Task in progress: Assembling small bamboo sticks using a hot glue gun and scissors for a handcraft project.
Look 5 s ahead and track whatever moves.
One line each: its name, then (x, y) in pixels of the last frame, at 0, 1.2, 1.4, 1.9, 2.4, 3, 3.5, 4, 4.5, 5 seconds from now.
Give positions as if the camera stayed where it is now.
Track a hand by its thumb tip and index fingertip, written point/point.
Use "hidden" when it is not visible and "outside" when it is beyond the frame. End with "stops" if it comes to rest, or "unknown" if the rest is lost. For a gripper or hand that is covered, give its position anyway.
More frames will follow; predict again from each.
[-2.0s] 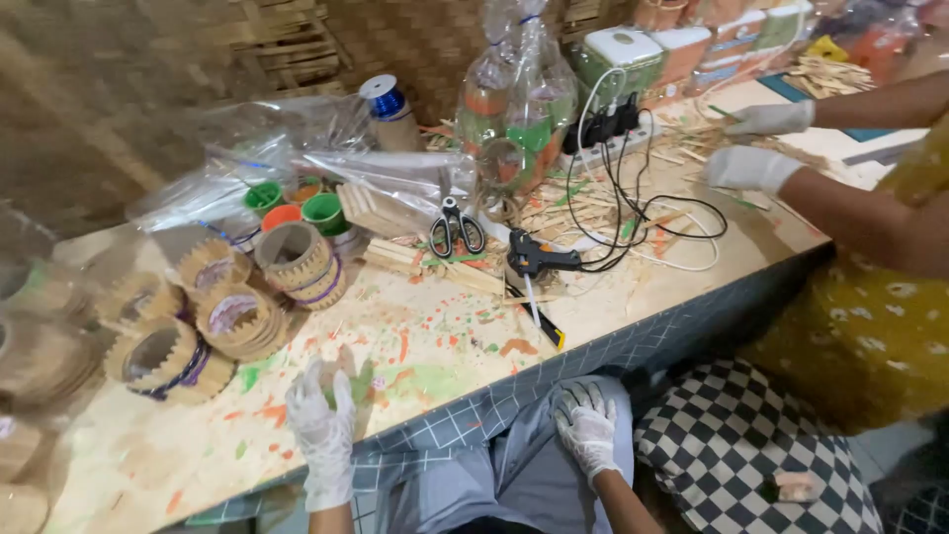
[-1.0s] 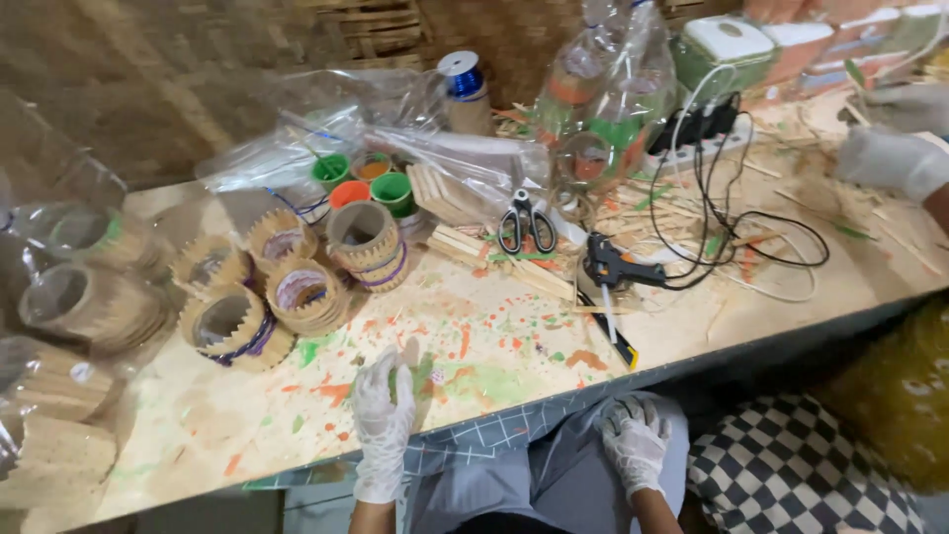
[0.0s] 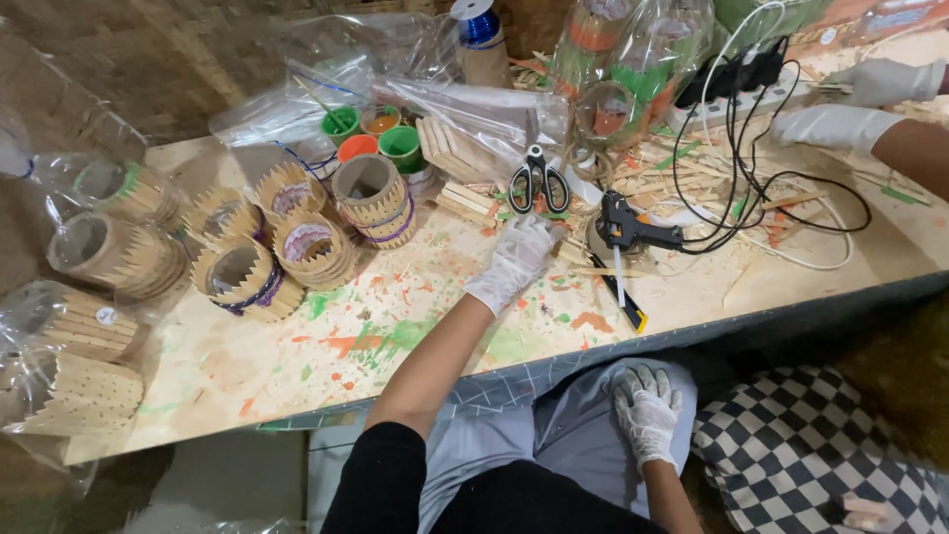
pointed flat bamboo stick: hidden (554, 290) (549, 288) (546, 290) (541, 294) (535, 319) (530, 317) (532, 318) (537, 316) (540, 315)
pointed flat bamboo stick: hidden (552, 285) (548, 285) (544, 287) (538, 289) (530, 313) (525, 309) (529, 310) (536, 308) (540, 305)
pointed flat bamboo stick: hidden (549, 281) (545, 282) (541, 284) (535, 284) (527, 300) (523, 300) (526, 301) (533, 299) (537, 296)
left hand: (546, 257)/(560, 233) (525, 297)/(528, 283) (525, 298)/(527, 286) (521, 301)/(528, 285) (523, 302)/(526, 286) (492, 324)/(502, 304) (496, 336)/(493, 321) (491, 333)/(499, 307) (507, 330)/(512, 306) (513, 329)/(513, 300)

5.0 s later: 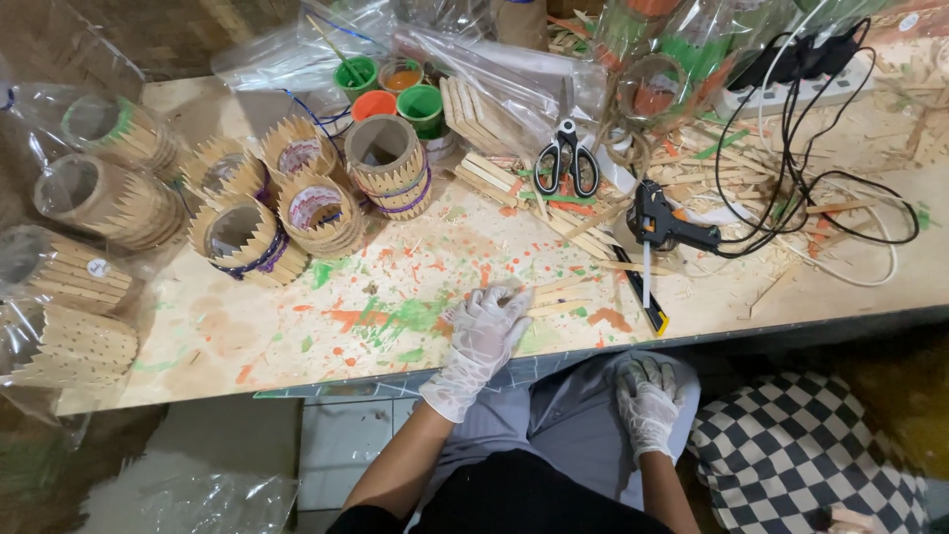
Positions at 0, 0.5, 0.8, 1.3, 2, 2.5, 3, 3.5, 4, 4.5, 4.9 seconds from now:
pointed flat bamboo stick: (558, 307) (558, 306) (560, 301) (560, 288) (557, 280) stops
pointed flat bamboo stick: (559, 297) (561, 298) (563, 293) (560, 285) (556, 277) stops
left hand: (528, 319)/(530, 289) (535, 316)/(536, 280) (540, 311)/(541, 282) (541, 305)/(543, 279) (528, 300)/(538, 271) (526, 296)/(526, 270) (520, 309)/(523, 274) (513, 306)/(525, 275) (519, 299)/(518, 284) (530, 302)/(531, 279) (528, 298)/(528, 282)
right hand: (620, 384)/(635, 383) (620, 383)/(631, 364) stops

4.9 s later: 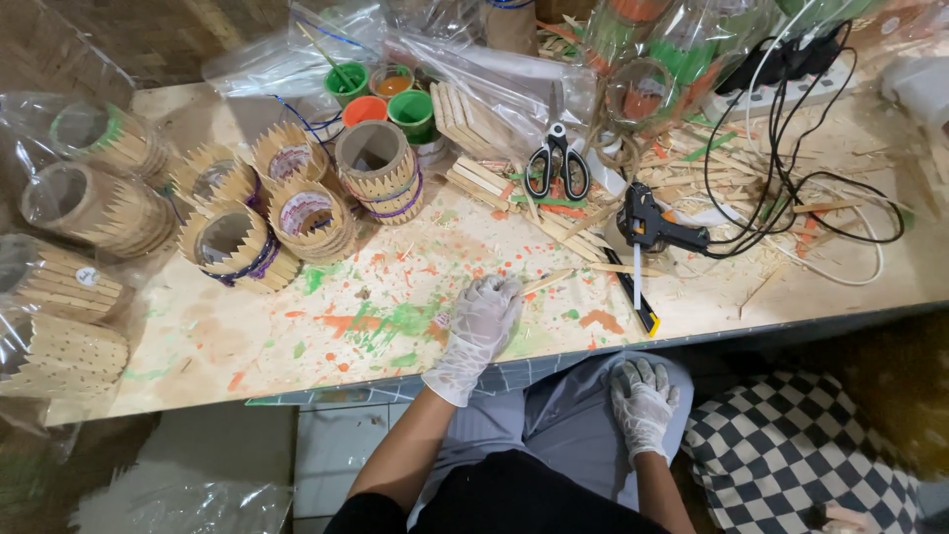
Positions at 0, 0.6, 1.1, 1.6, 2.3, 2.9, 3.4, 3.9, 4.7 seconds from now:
black hot glue gun: (655, 225) (655, 225) (655, 225) (655, 225) (655, 225) (649, 224) (687, 270) (648, 311) (621, 304)
pointed flat bamboo stick: (543, 283) (544, 286) (544, 285) (536, 288) (529, 296) (560, 316) (541, 316) (579, 329) (571, 356)
pointed flat bamboo stick: (544, 280) (544, 283) (543, 281) (533, 283) (530, 292) (565, 305) stops
pointed flat bamboo stick: (543, 279) (542, 281) (540, 280) (518, 287) (536, 289) stops
left hand: (519, 300)/(520, 284) (514, 303)/(508, 295) (511, 309)/(514, 290) (487, 310)/(483, 295) (511, 309)/(508, 288) (541, 330)/(534, 316) (537, 306)/(533, 299) (563, 329)/(553, 313) (562, 339)/(558, 316)
right hand: (613, 384)/(624, 362) (613, 381)/(623, 364) (613, 380)/(625, 361) (612, 379)/(624, 362) (697, 301)/(705, 271) (665, 264)/(671, 209) (664, 302)/(666, 262) (648, 325)/(642, 301) (618, 321)/(620, 298)

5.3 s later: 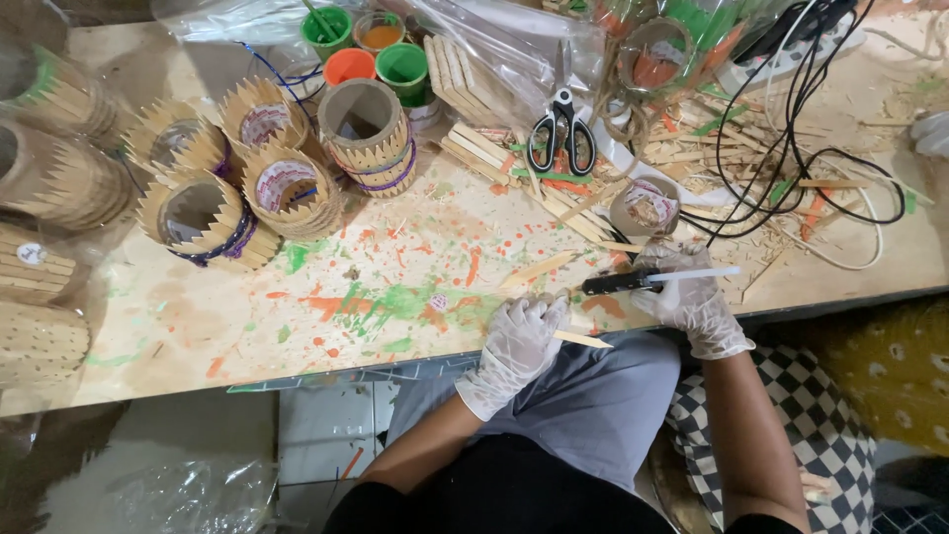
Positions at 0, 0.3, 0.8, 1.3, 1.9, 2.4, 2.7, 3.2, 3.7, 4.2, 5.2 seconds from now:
black hot glue gun: (627, 282) (627, 281) (639, 278) (658, 273) (674, 266) (702, 234) (670, 191) (679, 207) stops
pointed flat bamboo stick: (577, 338) (576, 338) (575, 339) (576, 338) (575, 337) (572, 336) (573, 313) (574, 309) (580, 376) (627, 372) (646, 358)
pointed flat bamboo stick: (571, 292) (571, 292) (571, 292) (571, 292) (571, 292) (571, 292) (571, 292) (571, 292) (571, 292) (596, 289) (575, 349)
left hand: (559, 321)/(565, 298) (559, 320)/(561, 300) (560, 321)/(559, 307) (559, 322)/(557, 311) (561, 323)/(562, 308) (564, 321)/(559, 304) (582, 323)/(564, 281) (575, 323)/(576, 291) (579, 367)/(582, 377) (562, 303)/(560, 277) (533, 335)/(538, 332)
right hand: (622, 302)/(631, 274) (617, 298)/(628, 269) (643, 293)/(661, 274) (662, 284)/(679, 263) (673, 281)/(695, 260) (716, 258)/(711, 226) (686, 226)/(689, 176) (700, 244)/(718, 186) (592, 380)/(588, 363) (647, 388)/(638, 378) (679, 374)/(676, 370)

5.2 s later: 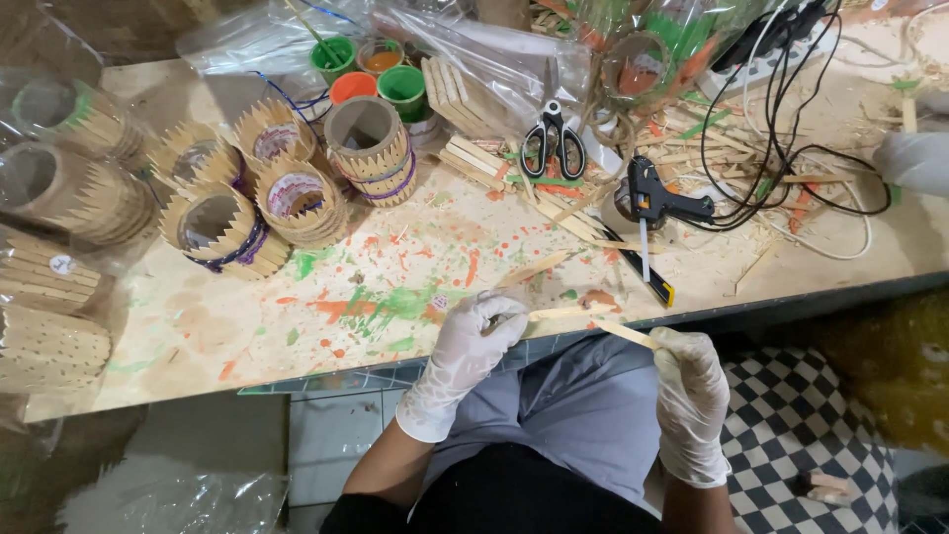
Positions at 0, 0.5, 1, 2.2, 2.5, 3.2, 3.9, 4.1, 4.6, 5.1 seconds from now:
pointed flat bamboo stick: (630, 335) (649, 313) (596, 345) (589, 341) (597, 336) (582, 337) (580, 341) stops
pointed flat bamboo stick: (552, 314) (553, 323) (564, 338) (571, 335) (580, 330) (598, 326) (583, 336) stops
left hand: (522, 319)/(528, 317) (517, 327)/(522, 325) (530, 338)/(534, 339) (536, 328)/(539, 310) (564, 356)/(569, 322) (579, 348)/(580, 329) (592, 337)/(587, 329) (595, 349)/(587, 332) (590, 348)/(586, 340) (583, 352)/(584, 327)
right hand: (662, 349)/(658, 344) (688, 334)/(679, 320) (591, 364)/(617, 342) (591, 344)/(611, 332) (598, 351)/(616, 334) (631, 347)/(644, 340) (640, 357)/(634, 318) (640, 355)/(631, 315) (645, 353)/(627, 308) (640, 346)/(624, 311)

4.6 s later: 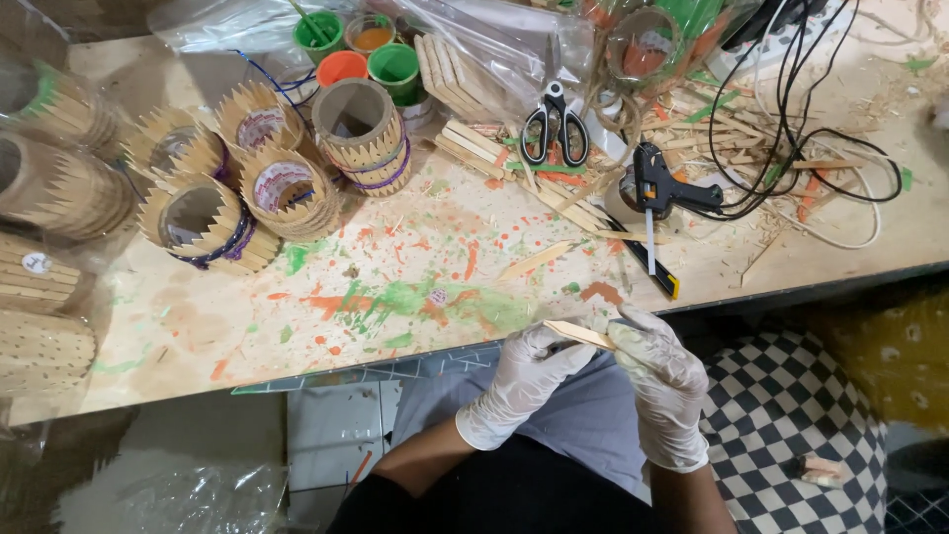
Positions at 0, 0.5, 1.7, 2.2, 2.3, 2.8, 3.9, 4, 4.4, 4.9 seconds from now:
pointed flat bamboo stick: (583, 335) (580, 335) (577, 327) (575, 323) (579, 328) (601, 337) (599, 330) (604, 338) (599, 360) (602, 361)
pointed flat bamboo stick: (586, 332) (583, 332) (579, 324) (576, 320) (581, 325) (601, 334) (599, 327) (604, 335) (599, 358) (602, 359)
left hand: (599, 349)/(595, 341) (591, 351)/(592, 325) (571, 328)/(574, 313) (573, 316)/(576, 309) (579, 329)/(580, 311) (562, 323)/(555, 313) (548, 323)/(544, 311) (553, 330)/(550, 318) (572, 363)/(574, 349) (572, 362)/(575, 348)
right hand: (654, 351)/(635, 304) (649, 344)/(632, 306) (591, 368)/(643, 320) (610, 346)/(627, 344) (620, 350)/(638, 347) (618, 373)/(647, 323) (628, 366)/(640, 321) (618, 359)/(624, 331) (634, 370)/(636, 352) (636, 371)/(642, 355)

